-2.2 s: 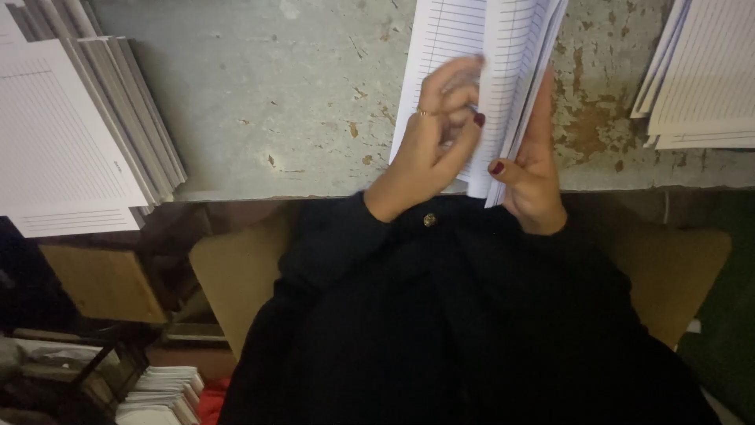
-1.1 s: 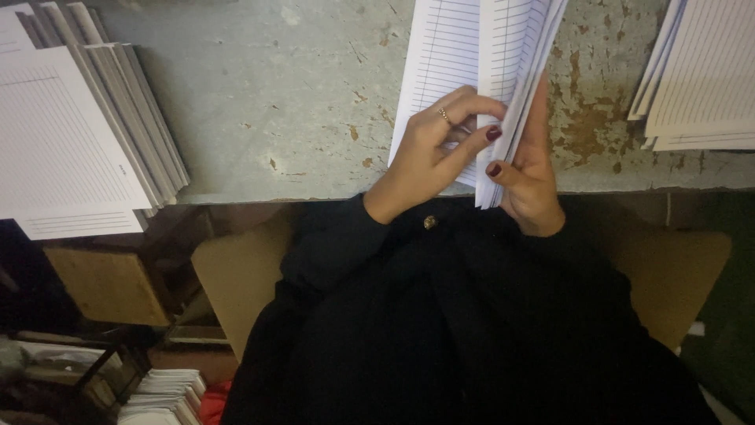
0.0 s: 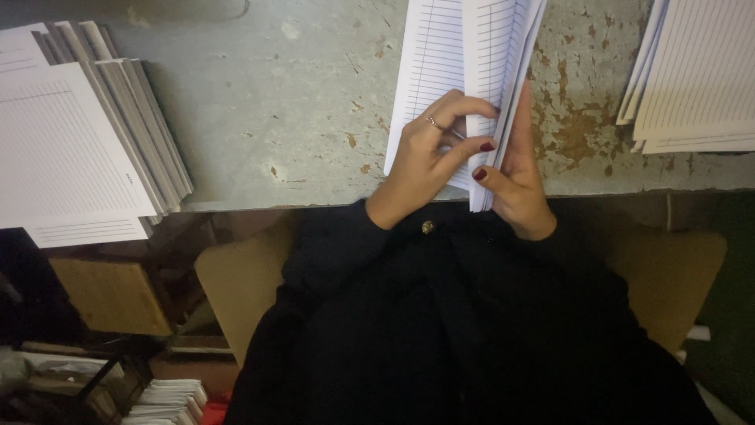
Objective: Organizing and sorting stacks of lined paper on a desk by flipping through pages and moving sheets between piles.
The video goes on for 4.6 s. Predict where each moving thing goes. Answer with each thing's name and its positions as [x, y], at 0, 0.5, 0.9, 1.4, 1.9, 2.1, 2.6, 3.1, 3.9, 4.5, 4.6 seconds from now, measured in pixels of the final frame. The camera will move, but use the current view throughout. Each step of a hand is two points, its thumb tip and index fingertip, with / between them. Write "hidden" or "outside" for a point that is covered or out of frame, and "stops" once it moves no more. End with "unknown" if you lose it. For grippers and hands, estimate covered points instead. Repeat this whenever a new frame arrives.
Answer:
left hand: [491, 136]/[495, 115] [488, 135]/[496, 112] [489, 134]/[495, 112] [490, 136]/[496, 113] [462, 130]/[494, 111] [488, 140]/[496, 112] [489, 139]/[493, 113] [489, 138]/[493, 113] [490, 136]/[497, 108] [484, 136]/[493, 120] [492, 142]/[494, 120]

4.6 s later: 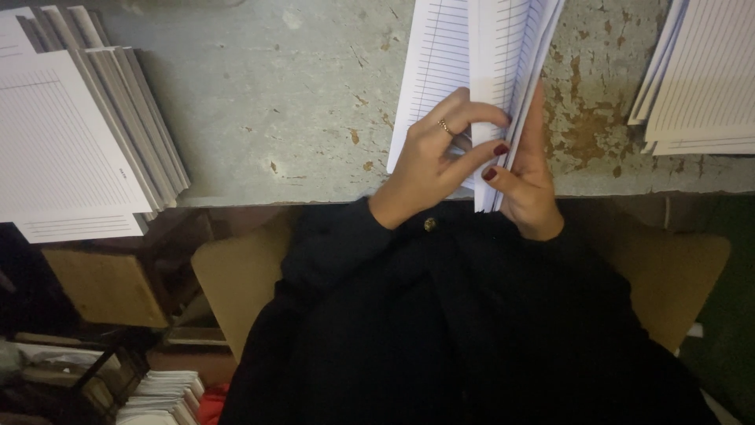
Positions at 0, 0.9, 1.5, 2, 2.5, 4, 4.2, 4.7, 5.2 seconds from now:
left hand: [502, 143]/[506, 120] [497, 138]/[504, 120] [499, 138]/[507, 121] [476, 130]/[490, 85] [501, 142]/[506, 123] [500, 141]/[507, 121] [500, 141]/[506, 121] [479, 132]/[504, 123] [501, 142]/[507, 124]

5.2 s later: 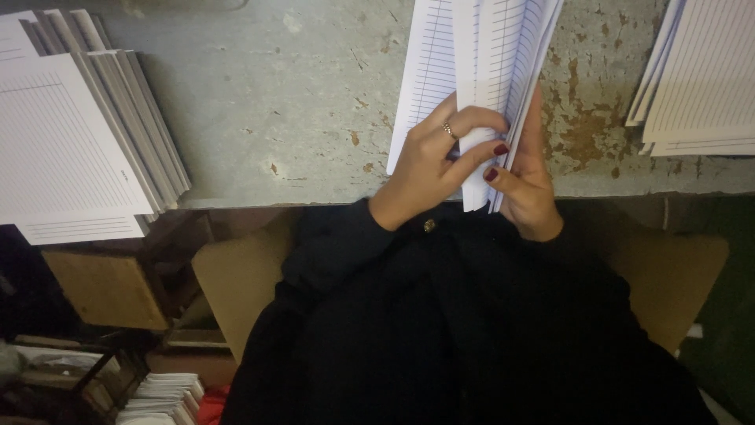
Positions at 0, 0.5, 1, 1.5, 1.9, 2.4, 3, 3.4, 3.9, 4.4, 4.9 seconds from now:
left hand: [499, 142]/[505, 124] [475, 134]/[488, 89] [499, 143]/[505, 129] [480, 136]/[484, 85] [500, 148]/[508, 124] [502, 144]/[507, 123] [500, 143]/[508, 122] [476, 136]/[497, 102] [499, 144]/[503, 128] stops

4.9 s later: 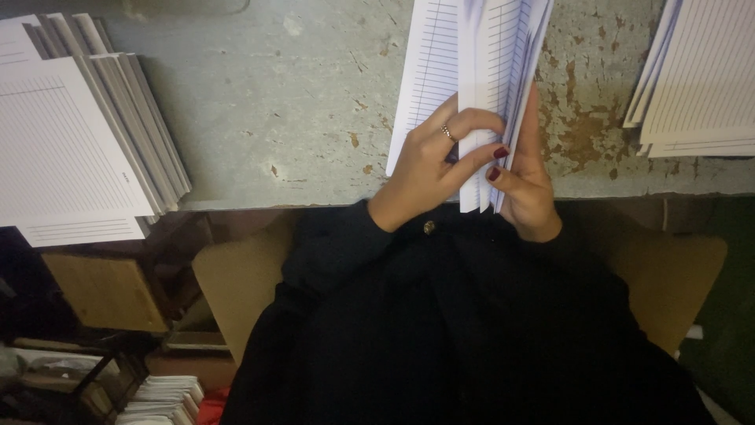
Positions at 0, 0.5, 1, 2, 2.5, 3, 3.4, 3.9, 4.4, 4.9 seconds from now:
bundle of lined sheets: [497, 89] [497, 89] [497, 90] [309, 154] [281, 125] [561, 269] [691, 170] outside outside outside
thin stack of lined sheets: [433, 65] [433, 65] [433, 65] [433, 65] [433, 65] [433, 65] [433, 65] [433, 65] [433, 65] [458, 76]
left hand: [501, 146]/[507, 126] [500, 148]/[506, 128] [495, 144]/[504, 128] [258, 205]/[239, 183] [269, 181]/[238, 164] [588, 221]/[605, 148] outside outside outside [562, 101]/[604, 37]
right hand: [488, 163]/[534, 87] [490, 162]/[534, 86] [490, 163]/[534, 88] [391, 216]/[381, 206] [365, 183]/[357, 146] [665, 325]/[679, 274] outside outside outside outside

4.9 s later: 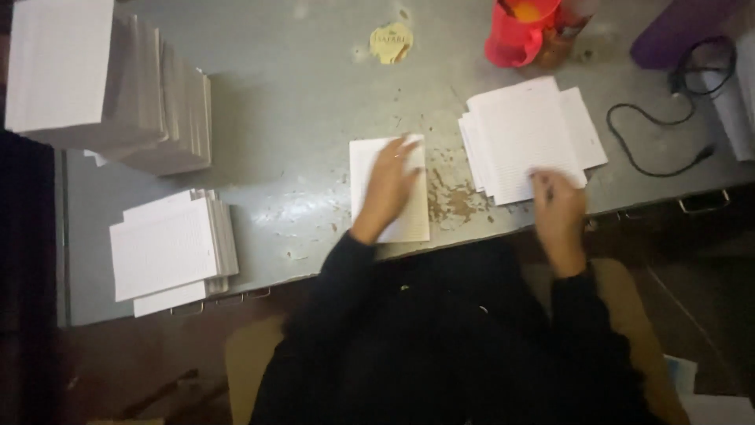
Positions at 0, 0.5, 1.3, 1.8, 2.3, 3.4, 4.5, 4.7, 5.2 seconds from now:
thin stack of lined sheets: [392, 189] [411, 222] [369, 205] [368, 200] [407, 182] hidden hidden hidden hidden
bundle of lined sheets: [59, 61] [59, 61] [80, 61] [59, 52] [139, 114] [390, 235] [381, 200] stops
left hand: [419, 170]/[418, 141] [402, 234]/[393, 205] [75, 92]/[14, 102] [41, 87]/outside [90, 133]/[71, 117] [365, 257]/[354, 239] [339, 224]/[342, 210] [339, 222]/[343, 213] [347, 223]/[349, 215]
right hand: [533, 176]/[532, 176] [437, 251]/[441, 255] [383, 226]/[385, 207] [382, 219]/[384, 205] [425, 212]/[427, 188] [420, 248]/[438, 243] [404, 209]/[404, 198] [395, 204]/[393, 190] [407, 212]/[413, 193]

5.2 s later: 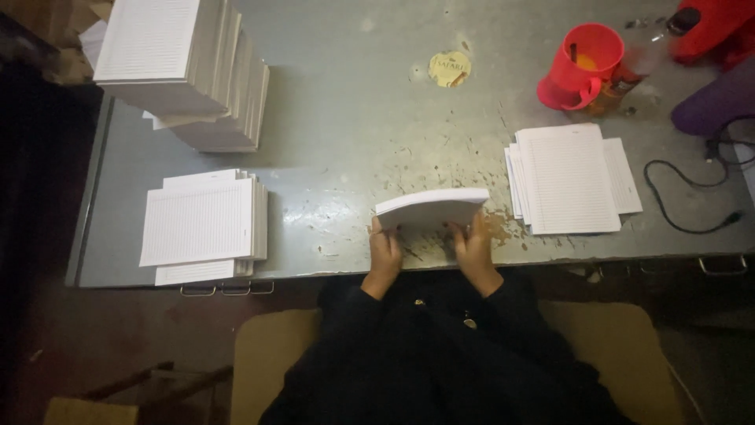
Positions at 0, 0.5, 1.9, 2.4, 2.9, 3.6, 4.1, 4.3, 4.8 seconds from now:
bundle of lined sheets: [432, 209] [430, 209] [429, 195] [423, 206] [420, 204] [416, 202] [430, 199] [429, 199] [421, 208]
left hand: [391, 225]/[395, 218] [392, 225]/[394, 213] [405, 208]/[390, 198] [404, 214]/[386, 200] [404, 215]/[407, 195] [420, 198]/[431, 204] [420, 200]/[432, 207] [427, 210]/[437, 204] [427, 208]/[432, 210]
right hand: [448, 225]/[458, 207] [469, 213]/[484, 201] [455, 211]/[463, 192] [446, 220]/[455, 202] [447, 218]/[452, 193] [451, 218]/[442, 200] [437, 221]/[445, 191] [452, 211]/[465, 178] [442, 236]/[454, 198]

